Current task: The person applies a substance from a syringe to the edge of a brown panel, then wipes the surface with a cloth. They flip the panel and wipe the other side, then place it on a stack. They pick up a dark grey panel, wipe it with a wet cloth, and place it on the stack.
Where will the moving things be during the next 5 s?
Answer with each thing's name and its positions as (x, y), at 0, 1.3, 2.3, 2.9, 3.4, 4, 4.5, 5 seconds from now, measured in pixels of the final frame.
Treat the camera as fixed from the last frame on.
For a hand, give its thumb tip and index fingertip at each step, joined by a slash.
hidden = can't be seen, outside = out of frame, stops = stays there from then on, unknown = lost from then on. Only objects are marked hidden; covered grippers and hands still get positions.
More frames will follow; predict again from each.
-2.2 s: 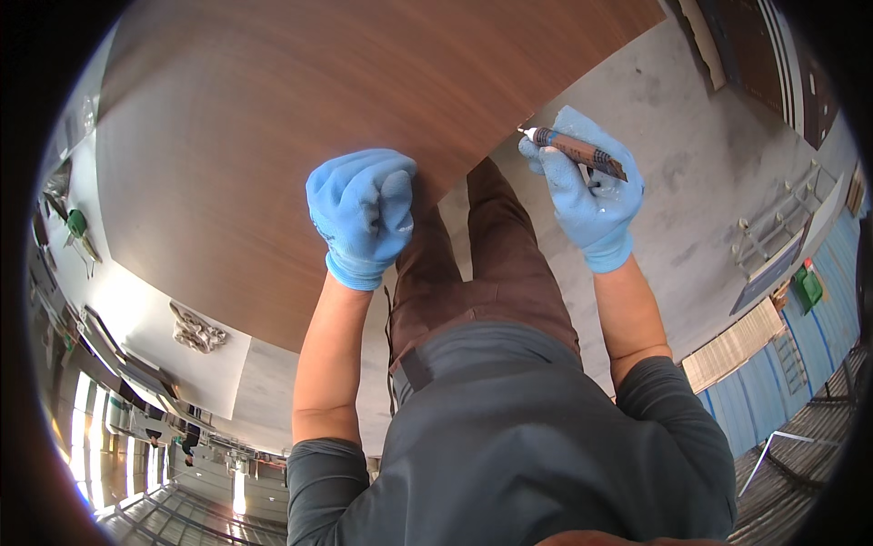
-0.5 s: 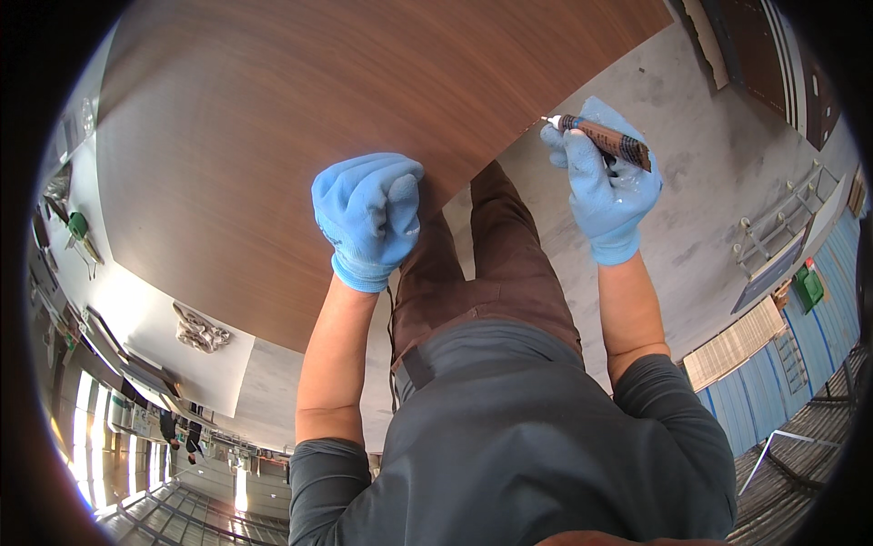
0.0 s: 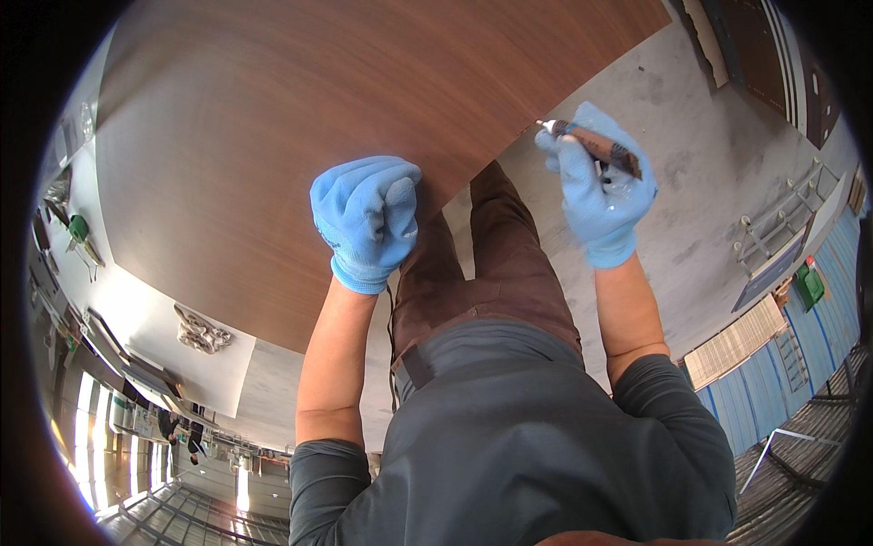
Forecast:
brown filler tube with white nozzle: (593, 143) (570, 267) (609, 321) (591, 333) (605, 341) (530, 199) (585, 146) (579, 129)
left hand: (413, 167)/(410, 175) (473, 267)/(456, 259) (504, 334)/(494, 321) (512, 349)/(501, 323) (507, 343)/(498, 317) (491, 277)/(486, 289) (354, 140)/(348, 133) (347, 136)/(344, 132)
right hand: (559, 142)/(575, 114) (521, 295)/(514, 247) (571, 338)/(558, 282) (544, 357)/(548, 289) (548, 363)/(548, 293) (547, 224)/(562, 191) (568, 150)/(563, 130) (552, 129)/(554, 122)

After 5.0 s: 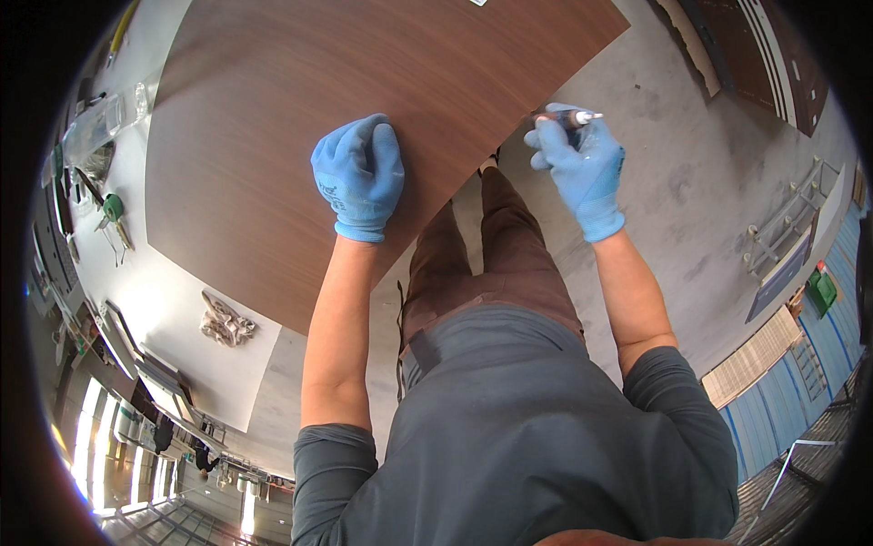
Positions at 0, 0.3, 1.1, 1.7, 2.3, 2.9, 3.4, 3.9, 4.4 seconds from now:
brown filler tube with white nozzle: (566, 119) (588, 123) (556, 136) (558, 148) (597, 122) (559, 147) (573, 137) (604, 116) (609, 117)
right hand: (544, 119)/(547, 116) (562, 121)/(565, 112) (539, 133)/(543, 122) (538, 150)/(538, 130) (580, 119)/(580, 99) (539, 146)/(546, 130) (550, 134)/(556, 123) (578, 111)/(586, 101) (581, 107)/(584, 104)

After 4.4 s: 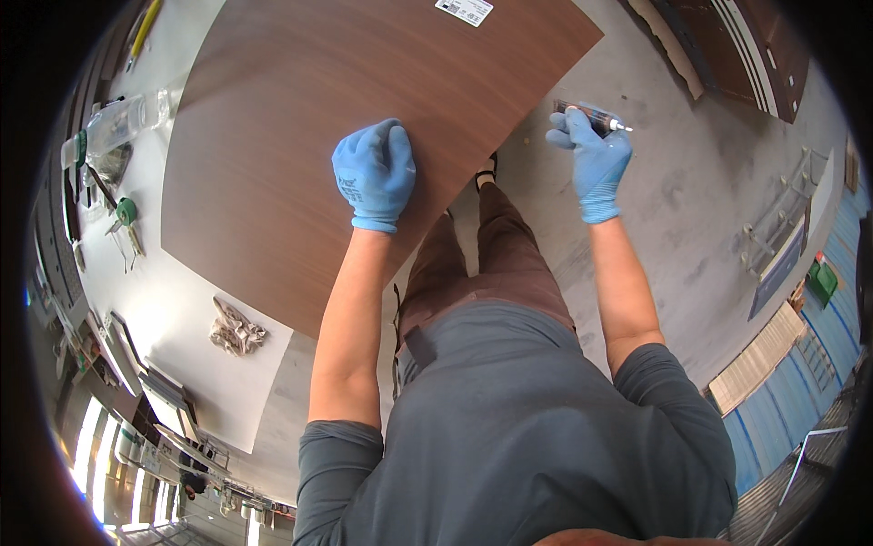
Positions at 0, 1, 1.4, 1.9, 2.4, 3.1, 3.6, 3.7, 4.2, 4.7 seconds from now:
brown filler tube with white nozzle: (592, 116) (553, 145) (557, 140) (558, 138) (544, 156) (556, 143) (600, 123) (590, 125) (228, 37) hidden
right hand: (567, 109)/(569, 107) (535, 129)/(531, 128) (537, 124)/(534, 122) (539, 122)/(534, 119) (527, 152)/(530, 135) (536, 138)/(540, 125) (580, 112)/(591, 103) (567, 114)/(579, 102) (231, 29)/(221, 28) (251, 112)/(220, 100)

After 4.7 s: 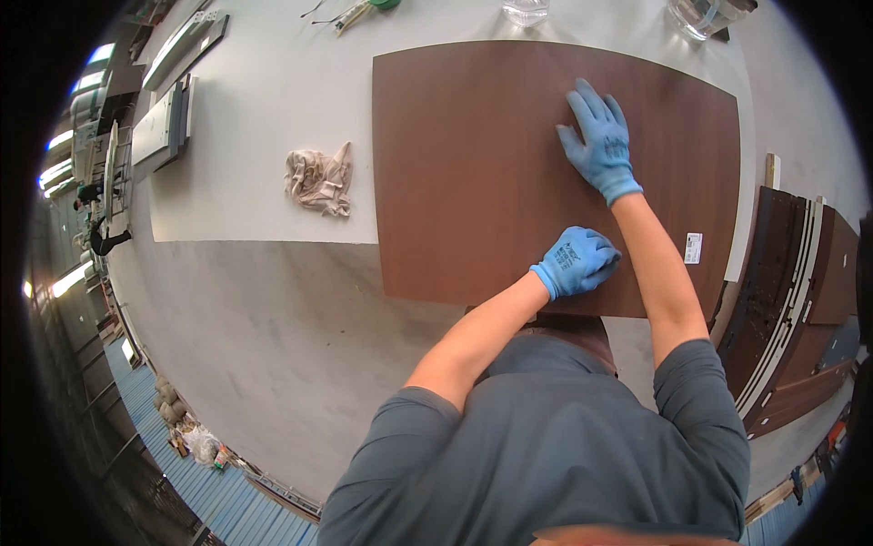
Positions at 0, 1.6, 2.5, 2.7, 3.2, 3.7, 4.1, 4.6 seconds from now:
brown wood-grain panel: (552, 171) (543, 163) (531, 65) (554, 107) (566, 188) (584, 180) (590, 174) (580, 180)
stained beige cloth: (319, 180) (319, 180) (319, 180) (319, 180) (319, 180) (319, 180) (320, 174) (465, 256)
left hand: (607, 262)/(611, 256) (396, 280)/(409, 250) (383, 233)/(418, 200) (393, 263)/(431, 234) (423, 297)/(450, 277) (449, 290)/(472, 274) (453, 306)/(484, 297) (418, 295)/(441, 292)
right hand: (569, 125)/(575, 94) (594, 38)/(621, 55) unknown

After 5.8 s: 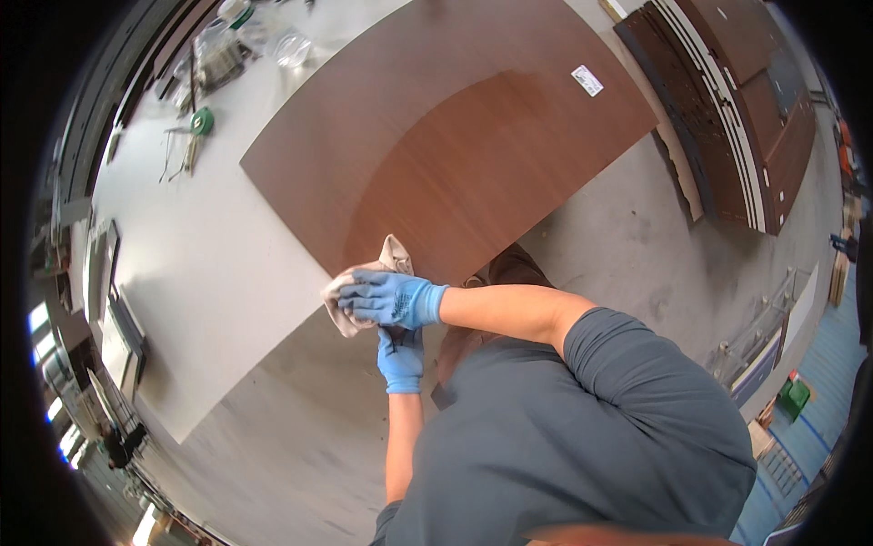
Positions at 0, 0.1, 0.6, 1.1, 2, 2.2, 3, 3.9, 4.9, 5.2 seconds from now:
brown wood-grain panel: (443, 147) (446, 150) (440, 147) (438, 148) (443, 132) (454, 128) (603, 82) outside (585, 11) (550, 10)
stained beige cloth: (367, 289) (373, 255) (618, 83) (411, 1) outside stops
right hand: (386, 242)/(333, 269) (385, 243)/(358, 241) (608, 94)/(618, 70) (405, 16)/(392, 3) (500, 230)/(464, 196) (521, 223)/(501, 201) (470, 122)/(500, 88) unknown

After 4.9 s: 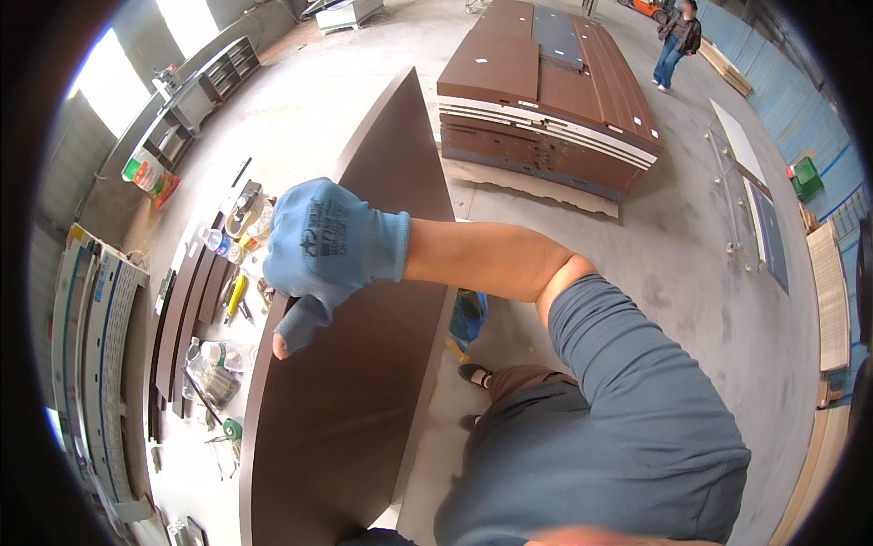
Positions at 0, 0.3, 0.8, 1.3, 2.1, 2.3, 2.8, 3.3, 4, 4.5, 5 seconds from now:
brown wood-grain panel: (355, 328) (350, 327) (326, 361) (382, 346) (419, 347) (424, 348) (408, 342) (397, 357) (396, 357) (398, 352) (402, 348)
stained beige cloth: (285, 283) (285, 283) (285, 283) (285, 283) (280, 283) (287, 286) (378, 399) (305, 406) (434, 452) (354, 428) (450, 426)
right hand: (295, 360)/(307, 268) (277, 353)/(291, 262) (235, 307)/(260, 245) (302, 284)/(322, 266) (276, 312)/(270, 300) (284, 315)/(267, 301) (391, 406)/(372, 419) (325, 429)/(305, 428) (454, 465)/(437, 473) (368, 450)/(341, 443) (465, 431)/(447, 446)

